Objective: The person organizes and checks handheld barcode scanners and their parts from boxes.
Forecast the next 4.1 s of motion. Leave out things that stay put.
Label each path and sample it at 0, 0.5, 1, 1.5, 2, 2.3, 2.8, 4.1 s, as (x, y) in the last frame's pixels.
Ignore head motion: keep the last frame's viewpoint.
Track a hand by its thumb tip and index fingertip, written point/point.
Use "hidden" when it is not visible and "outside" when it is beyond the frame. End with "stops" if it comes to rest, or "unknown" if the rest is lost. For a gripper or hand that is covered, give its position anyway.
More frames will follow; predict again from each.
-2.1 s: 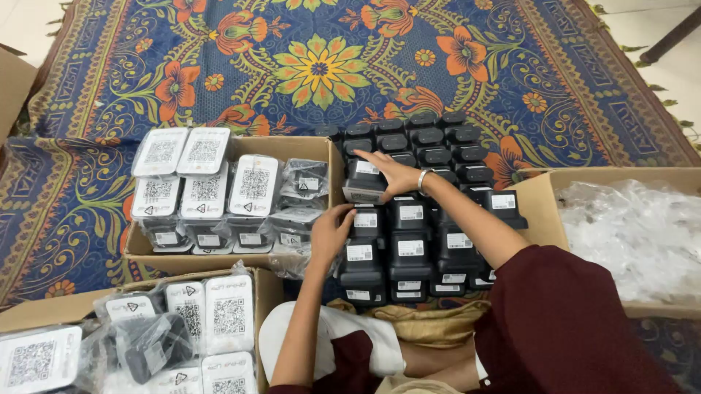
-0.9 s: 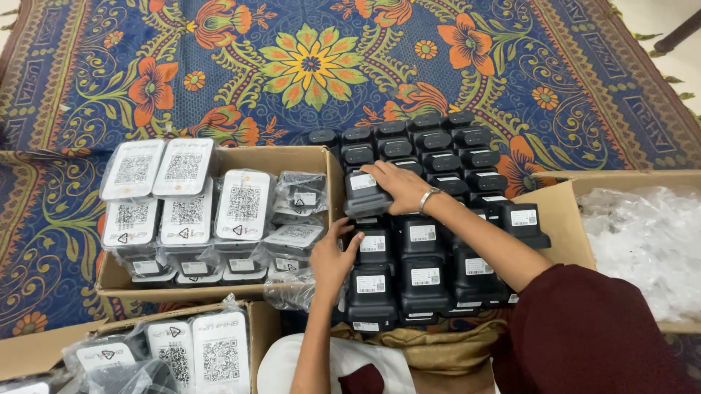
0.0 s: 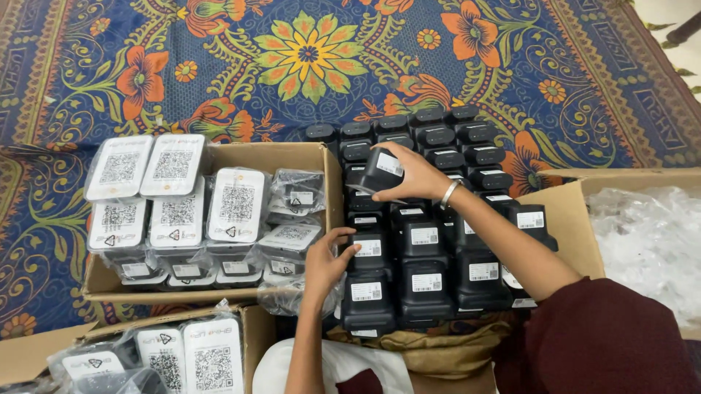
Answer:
black QR-code scanner unit: (381, 173) (364, 203) (356, 208) (364, 205) (373, 197) (376, 190) (376, 211) (376, 211)
clear plastic bag: (285, 295) (285, 295) (285, 295) (285, 295) (285, 295) (316, 282) outside (622, 305)
left hand: (359, 247)/(351, 230) (344, 246)/(338, 230) (349, 248)/(334, 229) (358, 244)/(340, 217) (364, 235)/(349, 209) (351, 209)/(335, 190) (457, 230)/(453, 225) (561, 311)/(572, 292)
right hand: (378, 200)/(373, 149) (371, 232)/(351, 183) (361, 239)/(344, 186) (358, 233)/(349, 186) (365, 211)/(361, 173) (365, 199)/(375, 154) (512, 282)/(510, 232) (549, 284)/(547, 280)

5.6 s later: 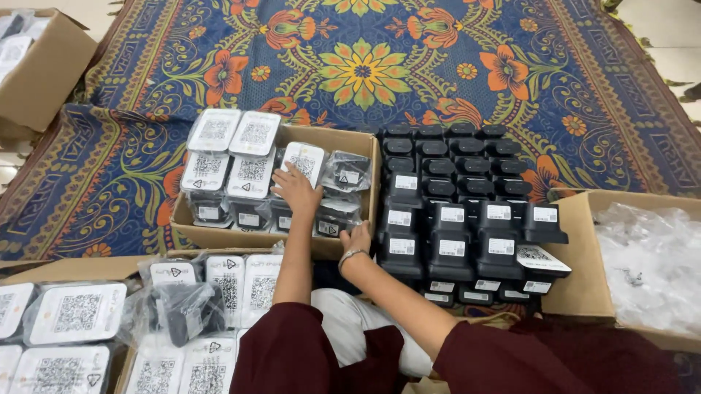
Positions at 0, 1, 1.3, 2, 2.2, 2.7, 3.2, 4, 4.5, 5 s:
black QR-code scanner unit: (300, 169) (406, 309) (501, 359) (473, 351) (465, 359) (473, 342) (495, 344) (564, 343) (654, 340) (546, 346)
clear plastic bag: (300, 169) (413, 304) (499, 345) (507, 338) (512, 349) (516, 333) (532, 340) (529, 346) (476, 268) (527, 270)
left hand: (321, 187)/(284, 163) (373, 310)/(391, 299) (449, 330)/(466, 334) (431, 339)/(450, 340) (424, 341)/(444, 340) (439, 325)/(455, 326) (459, 317)/(471, 321) (475, 335)/(483, 333) (419, 287)/(425, 270) (502, 333)/(515, 335)
right hand: (352, 253)/(349, 232) (473, 298)/(464, 284) (576, 369)/(568, 350) (616, 321)/(629, 315) (644, 338)/(676, 335) (646, 341)/(633, 341) (630, 347)/(621, 331) (589, 334)/(592, 316) (678, 342)/outside (584, 322)/(581, 313)

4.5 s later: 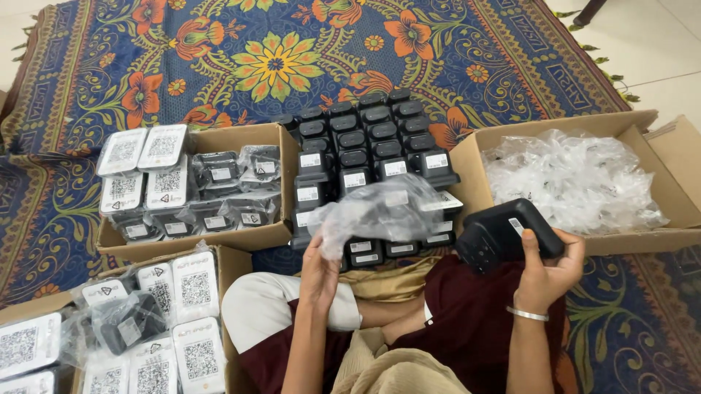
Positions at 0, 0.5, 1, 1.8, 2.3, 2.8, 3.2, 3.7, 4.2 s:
black QR-code scanner unit: (506, 234) (428, 262) (391, 237) (379, 219) (372, 171) (355, 153) (353, 157) (350, 161) (353, 154)
clear plastic bag: (378, 214) (410, 204) (398, 196) (319, 193) (242, 144) (256, 151) (258, 149) stops
left hand: (330, 241)/(335, 227) (394, 261)/(416, 263) (374, 252)/(405, 252) (356, 241)/(360, 219) (295, 183)/(280, 164) (291, 182)/(284, 168) (293, 180)/(286, 166) (297, 178)/(291, 163) (297, 176)/(291, 161)
right hand: (524, 232)/(548, 233) (448, 233)/(450, 227) (426, 244)/(436, 215) (372, 245)/(415, 197) (371, 170)/(392, 142) (342, 155)/(369, 131) (339, 159)/(368, 137) (336, 164)/(360, 143) (338, 152)/(363, 136)

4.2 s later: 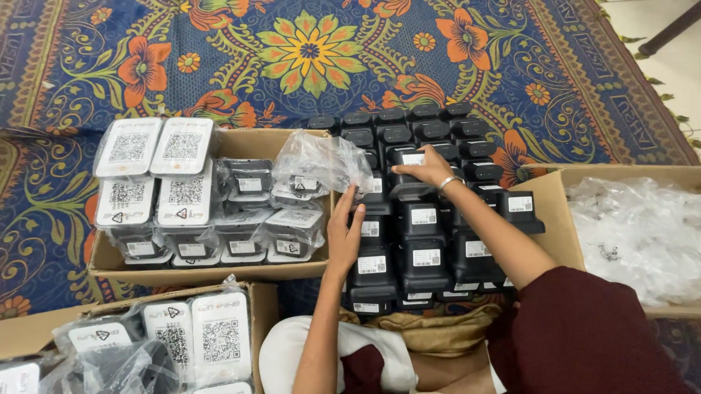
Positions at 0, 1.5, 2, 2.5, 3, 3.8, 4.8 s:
black QR-code scanner unit: (373, 193) (373, 193) (373, 193) (373, 193) (373, 193) (377, 188) (375, 176)
black QR-code scanner unit: (411, 173) (438, 199) (457, 203) (457, 203) (457, 203) (457, 203) (431, 173)
clear plastic bag: (321, 164) (353, 191) (602, 229) (533, 248) (562, 251) hidden hidden
left hand: (363, 205)/(353, 183) (374, 221)/(379, 208) (603, 300)/(628, 273) (555, 289)/(545, 267) (568, 294)/(569, 268) (391, 194)/(371, 157) (398, 202)/(371, 154)
right hand: (395, 169)/(421, 152) (400, 222)/(433, 172) (610, 268)/(620, 243) (509, 264)/(504, 255) (544, 263)/(542, 247) (442, 204)/(452, 172) (401, 192)/(408, 150)

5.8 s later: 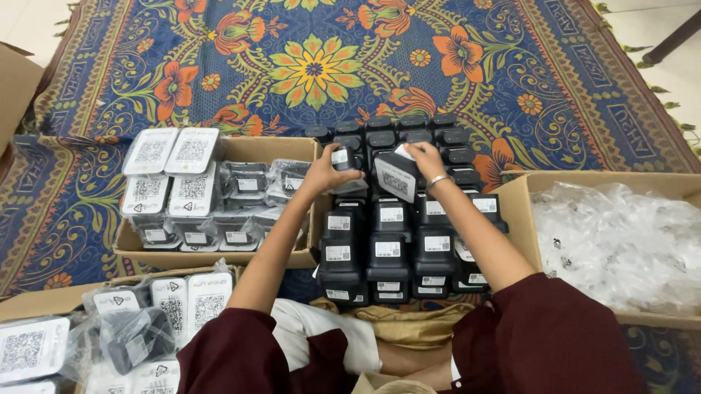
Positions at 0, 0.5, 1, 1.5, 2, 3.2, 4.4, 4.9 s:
black QR-code scanner unit: (346, 165) (354, 158) (354, 164) (356, 165) (358, 166) (351, 173) (342, 185) (342, 185)
black QR-code scanner unit: (396, 174) (406, 158) (399, 152) (394, 159) (398, 163) (390, 170) (383, 178) (383, 178)
black QR-code scanner unit: (269, 225) (269, 225) (269, 225) (269, 225) (269, 225) (269, 225) (283, 239) (282, 212)
clear plastic bag: (269, 223) (269, 223) (269, 223) (269, 223) (269, 223) (269, 223) (283, 236) (277, 210)
left hand: (360, 178)/(336, 146) (370, 175)/(339, 141) (375, 188)/(353, 144) (376, 190)/(355, 144) (379, 192)/(356, 145) (375, 195)/(351, 149) (306, 227)/(301, 215) (253, 201)/(254, 211)
right hand: (405, 148)/(407, 149) (424, 160)/(419, 157) (414, 138)/(409, 140) (398, 139)/(393, 144) (402, 145)/(398, 149) (386, 157)/(411, 144) (297, 276)/(297, 245) (373, 264)/(376, 239)

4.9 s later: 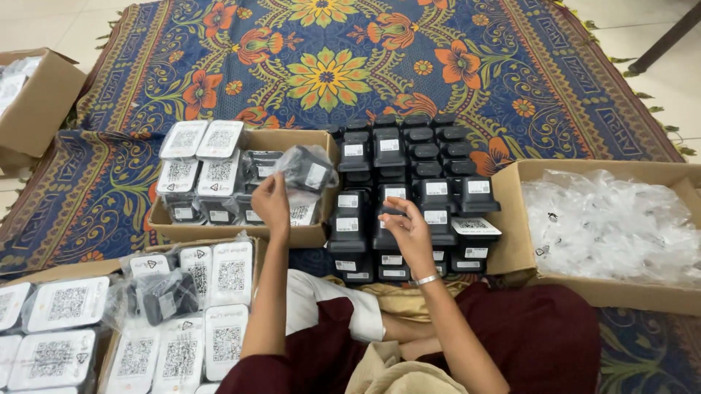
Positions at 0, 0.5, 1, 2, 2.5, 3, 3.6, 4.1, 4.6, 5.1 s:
black QR-code scanner unit: (308, 172) (361, 203) (421, 216) (484, 242) (474, 249) (425, 241) (429, 238) (432, 232) (369, 183) (352, 180)
clear plastic bag: (303, 170) (362, 205) (413, 208) (446, 245) (398, 217) (398, 205) (424, 210) (307, 223) (286, 235) (283, 232)
left hand: (278, 171)/(278, 183) (355, 216)/(359, 215) (426, 227)/(429, 223) (406, 235)/(414, 241) (432, 245)/(424, 237) (392, 246)/(407, 238) (403, 256)/(415, 251) (301, 253)/(300, 251) (298, 270)/(296, 268) (297, 271)/(295, 269)
right hand: (384, 217)/(387, 199) (391, 200)/(387, 184) (450, 215)/(428, 209) (508, 230)/(487, 216) (490, 233)/(474, 226) (429, 279)/(446, 221) (447, 257)/(447, 232) (459, 214)/(447, 212) (363, 162)/(364, 163) (342, 165)/(347, 171)

